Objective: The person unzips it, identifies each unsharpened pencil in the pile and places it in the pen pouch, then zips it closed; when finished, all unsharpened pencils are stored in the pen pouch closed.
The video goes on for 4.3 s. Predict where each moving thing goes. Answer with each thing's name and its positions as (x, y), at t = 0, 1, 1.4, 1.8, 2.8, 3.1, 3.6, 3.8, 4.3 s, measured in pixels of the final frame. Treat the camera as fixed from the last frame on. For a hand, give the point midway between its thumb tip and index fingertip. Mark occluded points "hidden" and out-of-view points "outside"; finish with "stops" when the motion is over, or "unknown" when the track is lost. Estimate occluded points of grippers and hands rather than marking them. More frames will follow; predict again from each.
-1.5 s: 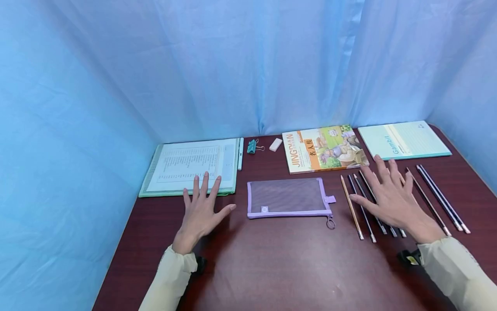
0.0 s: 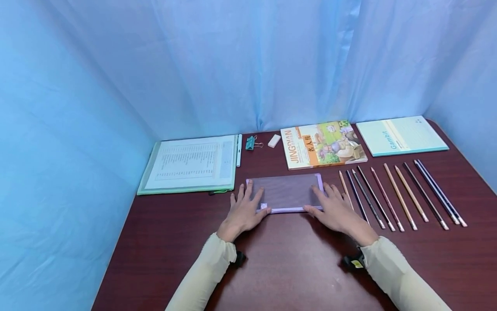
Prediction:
right hand: (312, 194) (324, 196) (324, 196) (326, 196) (325, 196) stops

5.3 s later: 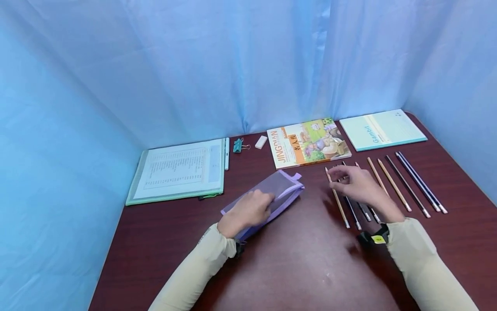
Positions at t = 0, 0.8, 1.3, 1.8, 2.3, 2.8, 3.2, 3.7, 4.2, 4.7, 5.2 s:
blue unsharpened pencil: (347, 199) (345, 198) (350, 192) (338, 192) (297, 209) (274, 205) hidden hidden hidden hidden hidden
dark gray unsharpened pencil: (361, 192) (361, 192) (361, 192) (361, 192) (361, 192) (361, 192) (361, 192) (361, 192) (360, 191) (363, 188) (349, 190)
left hand: (274, 206) (271, 199) stops
right hand: (331, 179) (348, 192) (348, 184) (336, 186) (295, 202) (277, 196) (283, 195) (345, 180) (360, 181) (361, 178) (351, 179)

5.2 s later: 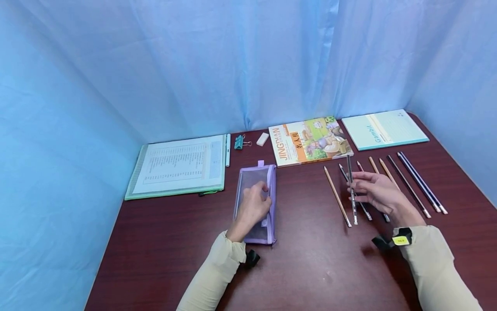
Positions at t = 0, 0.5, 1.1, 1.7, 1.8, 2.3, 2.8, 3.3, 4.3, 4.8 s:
dark gray unsharpened pencil: (352, 189) (347, 191) (294, 205) (271, 207) hidden hidden hidden hidden hidden hidden
tan unsharpened pencil: (386, 188) (386, 188) (386, 188) (386, 188) (386, 188) (386, 188) (385, 188) (387, 188) (362, 184) (330, 191)
right hand: (354, 179) (345, 181) (294, 194) (274, 190) (275, 189) (342, 177) (386, 184) (388, 190) (362, 179) (329, 184)

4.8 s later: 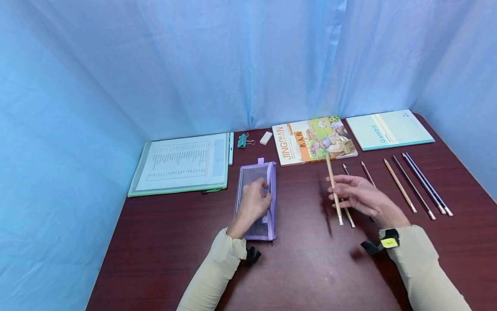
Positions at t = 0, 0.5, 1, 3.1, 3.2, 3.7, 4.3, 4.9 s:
tan unsharpened pencil: (335, 191) (284, 204) (261, 205) hidden hidden hidden hidden hidden
black unsharpened pencil: (414, 187) (414, 187) (414, 187) (399, 179) (396, 181) (385, 184) (321, 198) (275, 199)
right hand: (333, 184) (285, 197) (278, 191) (401, 170) (398, 172) (384, 176) (318, 187) (278, 189)

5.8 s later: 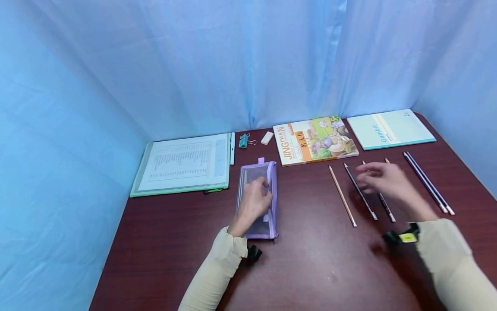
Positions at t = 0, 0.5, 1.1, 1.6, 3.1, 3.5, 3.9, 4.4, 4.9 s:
blue unsharpened pencil: (430, 183) (430, 183) hidden hidden (296, 203) (276, 203) hidden hidden hidden
right hand: (356, 174) (434, 173) unknown

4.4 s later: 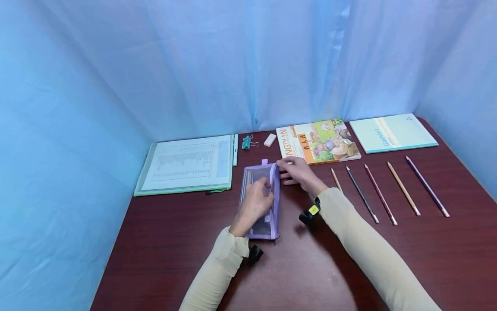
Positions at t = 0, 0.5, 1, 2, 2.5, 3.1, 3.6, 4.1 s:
purple mesh pen pouch: (259, 201) (259, 204) (258, 204) (263, 204) (274, 193) stops
left hand: (274, 190) (274, 199) (264, 237) (238, 222) (247, 208) stops
right hand: (281, 163) (280, 167) (282, 168) (308, 200) (318, 197) (250, 234) (251, 222) (277, 215)

